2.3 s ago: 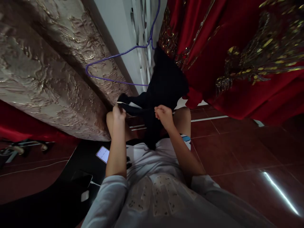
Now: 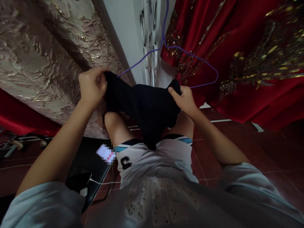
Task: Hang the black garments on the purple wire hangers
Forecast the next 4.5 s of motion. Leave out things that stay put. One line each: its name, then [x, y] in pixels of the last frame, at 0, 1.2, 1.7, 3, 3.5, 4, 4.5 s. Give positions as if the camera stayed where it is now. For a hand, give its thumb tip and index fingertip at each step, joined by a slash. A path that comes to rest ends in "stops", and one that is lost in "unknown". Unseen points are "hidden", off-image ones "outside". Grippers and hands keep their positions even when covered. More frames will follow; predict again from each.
black garment: [148, 109] [159, 98] [162, 102] [156, 102] [152, 102] [152, 102] [151, 97]
purple wire hanger: [164, 62] [157, 52] [152, 37] [151, 60] stops
left hand: [109, 79]/[112, 72] [126, 68]/[122, 68] [135, 58]/[143, 58] unknown
right hand: [167, 88]/[177, 97] [219, 54]/[200, 73] [207, 108]/[198, 98] [235, 59]/[235, 56] unknown

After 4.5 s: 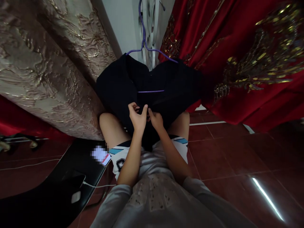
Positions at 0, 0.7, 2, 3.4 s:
black garment: [148, 98] [149, 98] [166, 90] [145, 107]
left hand: [145, 105]/[139, 107] [149, 120]/[149, 122] [117, 95]/[118, 96] [106, 87]/[104, 93]
right hand: [148, 109]/[147, 117] [148, 116]/[148, 123] [149, 104]/[147, 109] [165, 86]/[175, 93]

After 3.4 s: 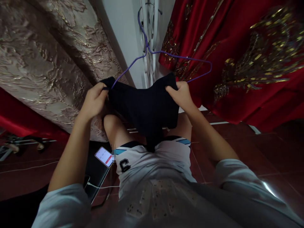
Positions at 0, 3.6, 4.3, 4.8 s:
black garment: [147, 108] [151, 100] [152, 98] [154, 103]
purple wire hanger: [151, 65] [160, 59] stops
left hand: [110, 90]/[108, 95] [125, 113]/[121, 108] [156, 118]/[157, 113] [156, 75]/[153, 76]
right hand: [166, 87]/[175, 94] [150, 113]/[153, 119] [159, 71]/[160, 82] [159, 79]/[162, 89]

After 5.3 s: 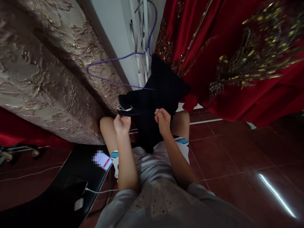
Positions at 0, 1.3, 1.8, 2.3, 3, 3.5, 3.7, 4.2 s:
black garment: [154, 100] [146, 111] [155, 105] [155, 100] [134, 141] [146, 99] [155, 96] [149, 103]
purple wire hanger: [143, 63] [155, 67] [150, 62] [148, 60] [124, 101] [127, 58] [141, 54] [138, 67]
right hand: [155, 109]/[156, 114] [162, 91]/[164, 95] [194, 77]/[194, 77] [197, 65]/[184, 76] [158, 122]/[149, 108] [176, 53]/[171, 57] [199, 49]/[194, 52] [162, 114]/[163, 123]

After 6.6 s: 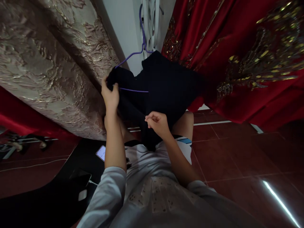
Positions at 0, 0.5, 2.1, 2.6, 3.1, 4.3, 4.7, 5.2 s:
black garment: [157, 92] hidden [156, 105] [161, 100] [160, 91] [150, 95] [151, 102] [154, 97]
purple wire hanger: [143, 63] [143, 63] [151, 58] [149, 57] [145, 48] [160, 51] [159, 63] [161, 61]
right hand: [147, 118]/[149, 122] [148, 120]/[149, 113] [196, 75]/[213, 53] unknown

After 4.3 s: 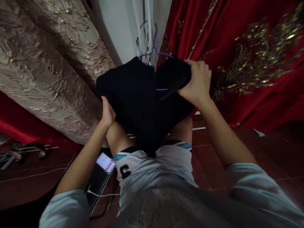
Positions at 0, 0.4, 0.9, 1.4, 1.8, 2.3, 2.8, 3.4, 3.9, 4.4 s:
black garment: [147, 101] [148, 108] [152, 103] [151, 103] [150, 103] [153, 108] [162, 96] [152, 132] [149, 114] [147, 114]
purple wire hanger: [155, 63] [154, 74] [155, 72] [155, 72] [155, 72] [155, 72] [155, 72] [155, 72] [155, 72] [160, 74]
right hand: [178, 85]/[186, 63] [174, 97]/[180, 80] [153, 117]/[151, 121] [151, 119]/[153, 126] [156, 92]/[155, 100] [157, 83]/[157, 92] [152, 109]/[151, 114] [147, 117]/[146, 117] [168, 93]/[176, 100] [170, 95]/[178, 100]

